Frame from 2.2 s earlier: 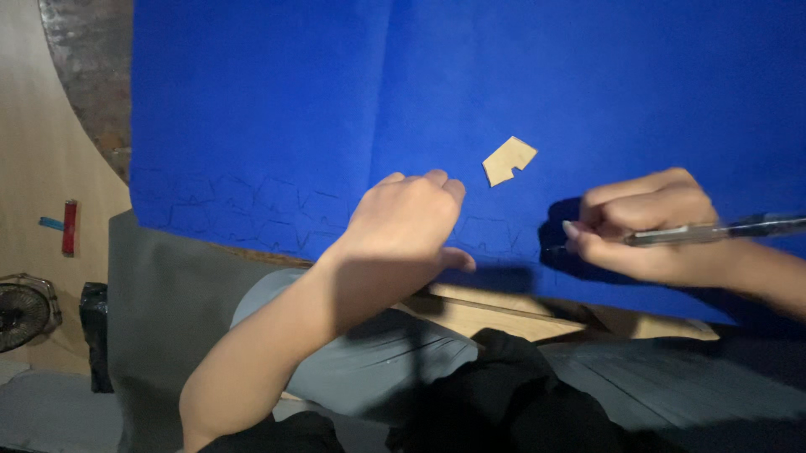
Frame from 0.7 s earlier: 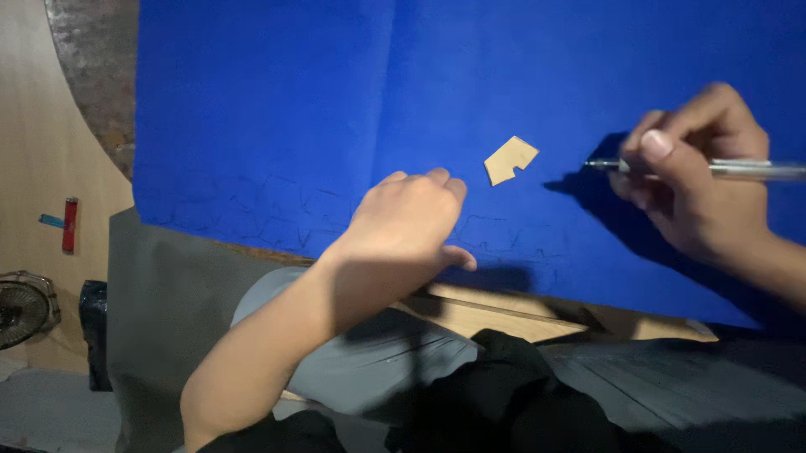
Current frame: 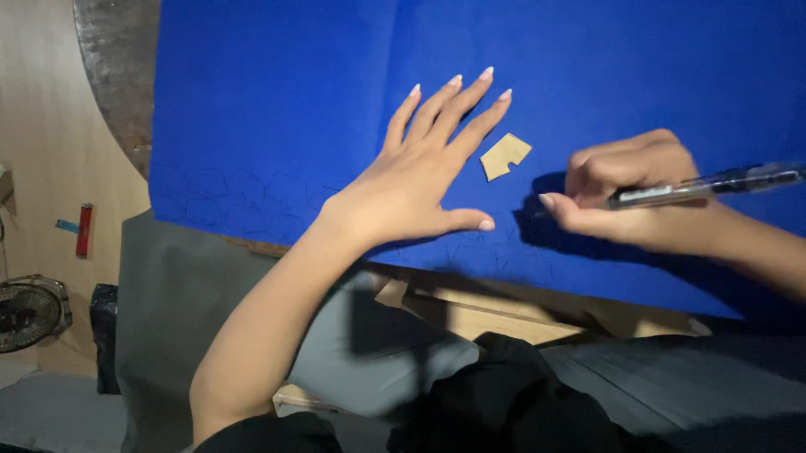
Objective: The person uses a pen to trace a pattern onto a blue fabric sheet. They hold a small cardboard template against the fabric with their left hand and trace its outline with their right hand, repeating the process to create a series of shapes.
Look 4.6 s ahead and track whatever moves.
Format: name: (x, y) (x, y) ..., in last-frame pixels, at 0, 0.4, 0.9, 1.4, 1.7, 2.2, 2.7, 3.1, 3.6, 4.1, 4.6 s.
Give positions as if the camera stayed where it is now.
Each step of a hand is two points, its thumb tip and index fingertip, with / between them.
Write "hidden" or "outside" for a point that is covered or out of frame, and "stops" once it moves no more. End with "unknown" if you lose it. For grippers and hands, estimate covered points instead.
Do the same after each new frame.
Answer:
clear and black pen: (674, 193) (636, 219) (656, 186) (660, 194) (686, 175) (671, 213) (673, 214) (693, 227) (683, 255) (687, 254) (699, 236)
left hand: (489, 231)/(509, 99) (485, 247)/(508, 105) (493, 257)/(485, 108) (490, 262)/(485, 110) stops
right hand: (543, 202)/(608, 216) (525, 219)/(592, 225) (536, 191)/(609, 201) (533, 200)/(608, 202) (583, 186)/(643, 206) (558, 218)/(610, 233) (557, 201)/(631, 215) (588, 222)/(673, 235) (567, 259)/(613, 267) (580, 250)/(631, 266) (586, 239)/(667, 236)

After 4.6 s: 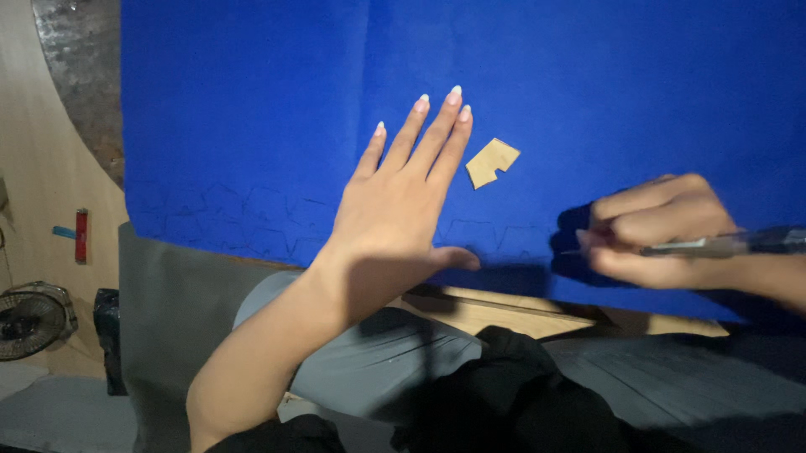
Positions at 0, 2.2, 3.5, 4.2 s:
clear and black pen: (695, 247) (710, 179) (492, 227) (485, 222)
small cardboard template: (492, 161) hidden hidden (422, 208)
blue fabric sheet: (456, 141) (519, 153) (563, 117) (529, 111)
left hand: (477, 269)/(467, 113) (486, 235)/(464, 120) (461, 151)/(473, 70) (423, 274)/(424, 117)
right hand: (575, 250)/(661, 246) (647, 197)/(676, 199) (479, 220)/(471, 209) (463, 213)/(448, 211)

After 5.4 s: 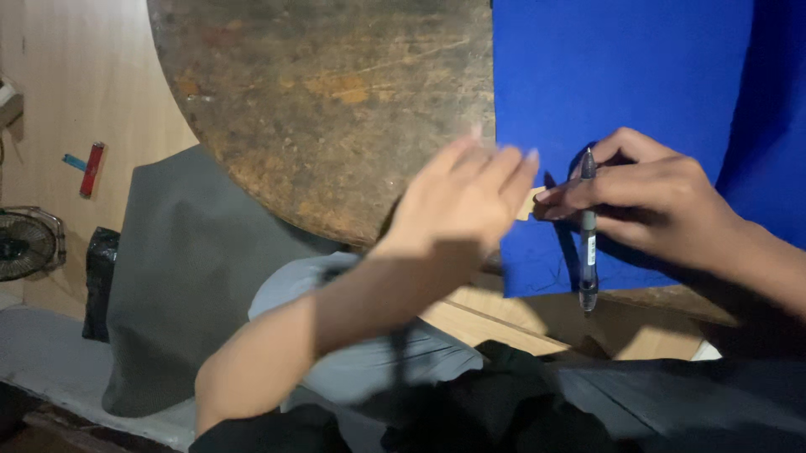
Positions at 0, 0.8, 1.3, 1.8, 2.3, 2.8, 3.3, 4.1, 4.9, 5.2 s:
clear and black pen: (588, 230) (590, 231) (592, 231) (636, 234) (604, 256) (614, 260) (612, 258) (647, 218) (656, 242) (654, 244)
left hand: (500, 198)/(523, 164) (542, 203)/(531, 173) (533, 210)/(532, 170) (524, 201)/(526, 170) (525, 194)/(521, 170) (531, 194)/(521, 177) (524, 191)/(524, 178) stops
right hand: (567, 226)/(553, 208) (569, 225)/(551, 210) (566, 237)/(554, 213) (533, 241)/(549, 233) (512, 244)/(521, 235) (519, 235)/(542, 243) (519, 238)/(531, 242) (549, 217)/(580, 220) (551, 225)/(571, 230) (551, 230)/(568, 232)

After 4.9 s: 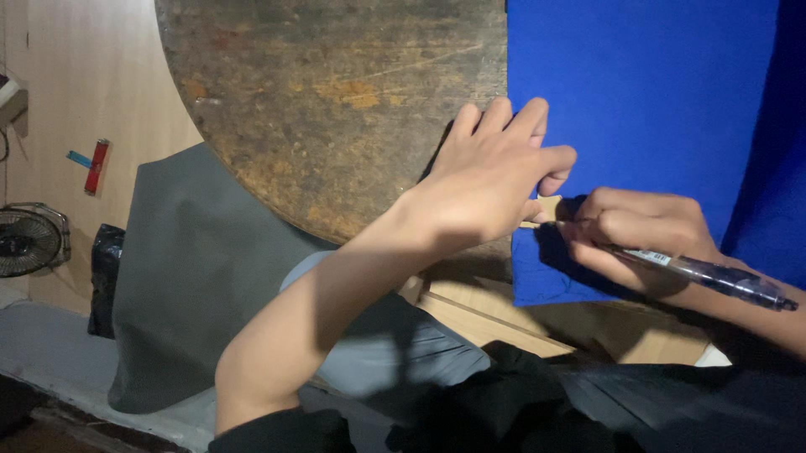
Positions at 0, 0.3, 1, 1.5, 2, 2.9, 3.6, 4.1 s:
clear and black pen: (674, 264) (672, 266) (670, 274) (674, 278) (701, 246) (682, 264) (681, 272) (674, 280)
left hand: (531, 206)/(539, 192) (536, 208)/(542, 191) (549, 212)/(546, 196) (549, 213)/(546, 197) (547, 209)/(548, 195) (530, 207)/(555, 186) stops
right hand: (565, 243)/(586, 248) (566, 248)/(583, 250) (604, 218)/(601, 199) (604, 220)/(603, 210) (579, 228)/(613, 246) (569, 237)/(604, 249) (571, 240)/(607, 250) (572, 244)/(586, 245)

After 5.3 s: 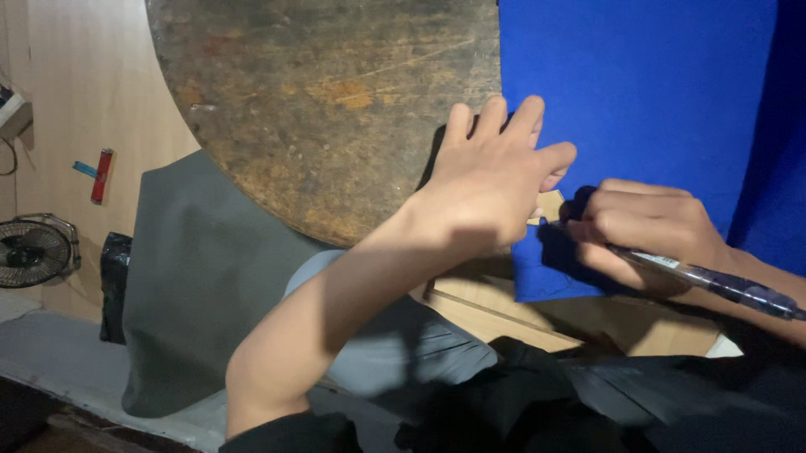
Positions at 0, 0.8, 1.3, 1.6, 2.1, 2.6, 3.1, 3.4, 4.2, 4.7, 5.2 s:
clear and black pen: (680, 268) (679, 262) (699, 251) (722, 245) (733, 243) (697, 287) (685, 288) (739, 264) (738, 220) (741, 221) (749, 212)
small cardboard template: (547, 205) (549, 205) (554, 208) (559, 208) (563, 209) (566, 205) (566, 203) (566, 206) (570, 205) stops
left hand: (526, 197)/(552, 175) (530, 194)/(552, 177) (538, 184)/(556, 176) (525, 191)/(554, 184) (527, 198)/(555, 188) (542, 204)/(565, 184) (574, 247)/(579, 208) (612, 331)/(559, 217) (559, 251)/(578, 213) stops
right hand: (570, 236)/(600, 248) (579, 242)/(611, 249) (583, 226)/(620, 248) (601, 217)/(654, 248) (628, 208)/(665, 235) (607, 286)/(607, 247) (610, 258)/(607, 249) (625, 230)/(611, 203) (616, 188)/(675, 220) (622, 190)/(684, 219) (623, 187)/(677, 215)

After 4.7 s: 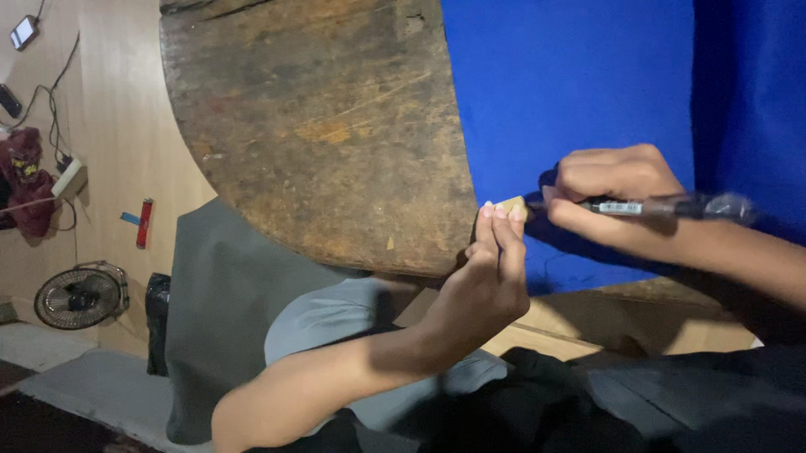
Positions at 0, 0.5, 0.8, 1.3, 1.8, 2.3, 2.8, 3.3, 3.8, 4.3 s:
clear and black pen: (640, 208) (647, 200) (646, 204) (699, 233) (556, 149) (561, 152) (570, 149) (620, 218) (613, 261) (595, 263)
small cardboard template: (510, 209) (511, 209) (509, 210) (506, 210) (483, 224) (482, 219) (479, 213) (481, 219) (489, 223) (485, 217)
left hand: (501, 247)/(521, 214) (501, 248)/(520, 214) (495, 257)/(516, 215) (488, 258)/(519, 221) (470, 263)/(508, 220) (476, 260)/(508, 219) (477, 254)/(504, 213) (482, 263)/(504, 225) (491, 208)/(529, 100) (476, 219)/(557, 86)
right hand: (540, 191)/(595, 212) (542, 189)/(591, 209) (541, 195)/(592, 219) (608, 212)/(600, 231) (467, 191)/(520, 191) (473, 191)/(531, 185) (489, 190)/(539, 186) (535, 255)/(511, 225) (531, 253)/(524, 236) (508, 241)/(510, 225)

